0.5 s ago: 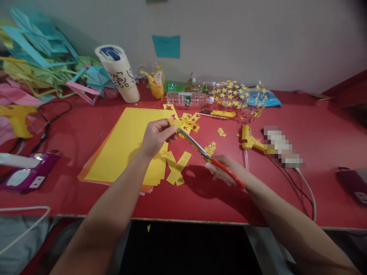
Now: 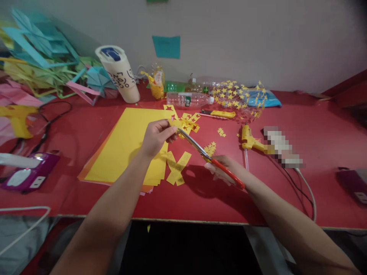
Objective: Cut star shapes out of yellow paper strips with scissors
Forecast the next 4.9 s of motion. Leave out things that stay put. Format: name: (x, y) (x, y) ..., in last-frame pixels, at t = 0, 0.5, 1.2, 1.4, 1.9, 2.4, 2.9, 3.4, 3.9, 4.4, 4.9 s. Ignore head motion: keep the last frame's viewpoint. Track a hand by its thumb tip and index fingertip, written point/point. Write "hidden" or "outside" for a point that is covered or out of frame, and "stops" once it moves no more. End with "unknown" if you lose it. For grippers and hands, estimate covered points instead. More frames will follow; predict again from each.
yellow paper strip with star cutouts: (172, 115) (173, 123) (175, 126) (175, 126) (175, 126) (175, 123) (179, 113) (182, 114) (187, 115) (188, 116) (189, 119)
left hand: (177, 128)/(176, 135) (180, 128)/(181, 137) (183, 129)/(185, 138) (182, 129)/(185, 138) (183, 129)/(186, 138) (181, 128)/(183, 134) (177, 125)/(175, 131) stops
right hand: (198, 167)/(215, 172) (201, 166)/(214, 173) (199, 166)/(208, 175) (199, 166)/(208, 175) (198, 165)/(209, 175) (199, 166)/(211, 174) stops

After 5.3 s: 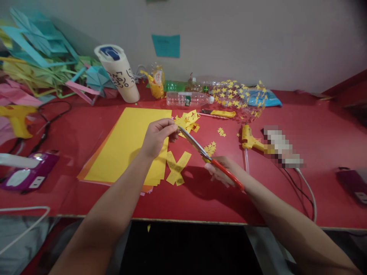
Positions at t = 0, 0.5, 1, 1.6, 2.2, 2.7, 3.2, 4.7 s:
yellow paper strip with star cutouts: (188, 119) (188, 120) (184, 114) (182, 115) (182, 116) (191, 114) (194, 128) (192, 133)
left hand: (177, 127)/(177, 132) (176, 127)/(176, 133) (180, 129)/(178, 138) (183, 130)/(182, 140) (183, 130)/(183, 139) (180, 127)/(180, 134) stops

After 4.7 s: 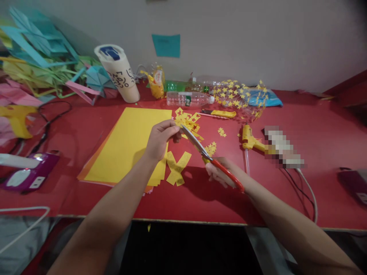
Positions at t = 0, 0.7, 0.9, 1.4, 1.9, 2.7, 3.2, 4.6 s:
red-handled scissors: (210, 158) (210, 159) (210, 159) (210, 158) (209, 157) (210, 158) (211, 155) (217, 141)
yellow paper strip with star cutouts: (192, 133) (190, 133) (190, 133) (192, 130) (198, 124) (200, 124) (193, 126) hidden
left hand: (179, 128)/(179, 134) (177, 128)/(178, 134) (177, 129)/(178, 134) (177, 127)/(177, 131) (183, 129)/(183, 136) (183, 130)/(183, 135) (182, 130)/(183, 136) (185, 144)/(183, 141)
right hand: (200, 166)/(212, 175) (199, 168)/(213, 174) (199, 168)/(214, 174) (200, 165)/(214, 173) (201, 166)/(212, 175) (200, 165)/(212, 174) (201, 162)/(213, 171) (215, 148)/(219, 152)

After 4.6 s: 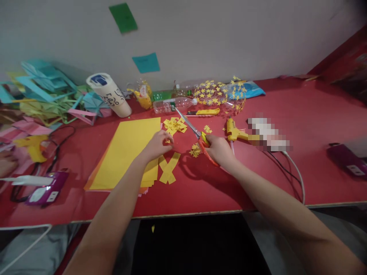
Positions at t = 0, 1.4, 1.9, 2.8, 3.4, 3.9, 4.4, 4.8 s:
red-handled scissors: (201, 139) (199, 142) (201, 142) (195, 150) (195, 152) stops
yellow paper strip with drawn stars: (170, 167) (183, 145) (177, 151) (151, 136) (152, 139) (151, 137) stops
left hand: (174, 147)/(173, 144) (189, 155)/(186, 159) (188, 152)/(186, 158) (159, 129)/(167, 139) (163, 133)/(172, 141) (164, 133)/(170, 141) (164, 133)/(168, 141) (163, 133)/(167, 139)
right hand: (200, 145)/(205, 148) (193, 155)/(194, 154) (191, 151)/(196, 154) (186, 161)/(200, 162) (187, 163)/(201, 165) (185, 161)/(200, 165) stops

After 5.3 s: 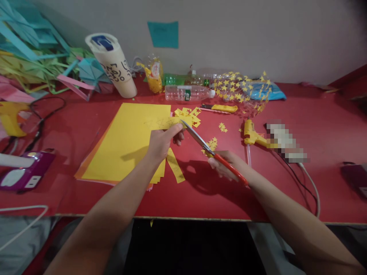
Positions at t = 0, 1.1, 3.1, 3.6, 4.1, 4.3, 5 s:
red-handled scissors: (212, 153) (211, 152) (207, 158) (206, 158) (210, 155) stops
yellow paper strip with drawn stars: (163, 123) (163, 133) hidden (171, 139) (164, 131) (160, 113) (162, 98)
right hand: (203, 161)/(216, 168) (203, 164)/(215, 170) (199, 163)/(206, 176) (197, 163)/(207, 176) (200, 162)/(212, 171) (200, 161)/(213, 170) (201, 165)/(215, 170)

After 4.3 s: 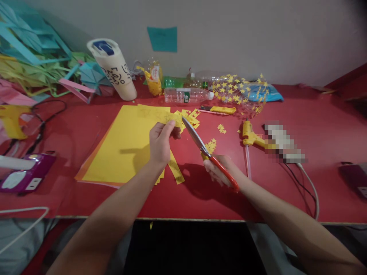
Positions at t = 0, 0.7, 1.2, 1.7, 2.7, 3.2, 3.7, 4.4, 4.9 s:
yellow paper strip with drawn stars: (160, 115) (161, 101) (167, 102) (167, 103) (168, 104) (169, 103) (169, 104) (160, 120) (164, 124)
left hand: (175, 121)/(178, 132) (176, 122)/(178, 126) (175, 125)/(179, 127) (176, 126)/(178, 128) (175, 127)/(177, 129) (175, 127)/(176, 129) (176, 127)/(177, 129) (180, 126)/(183, 136) (184, 128)/(185, 138)

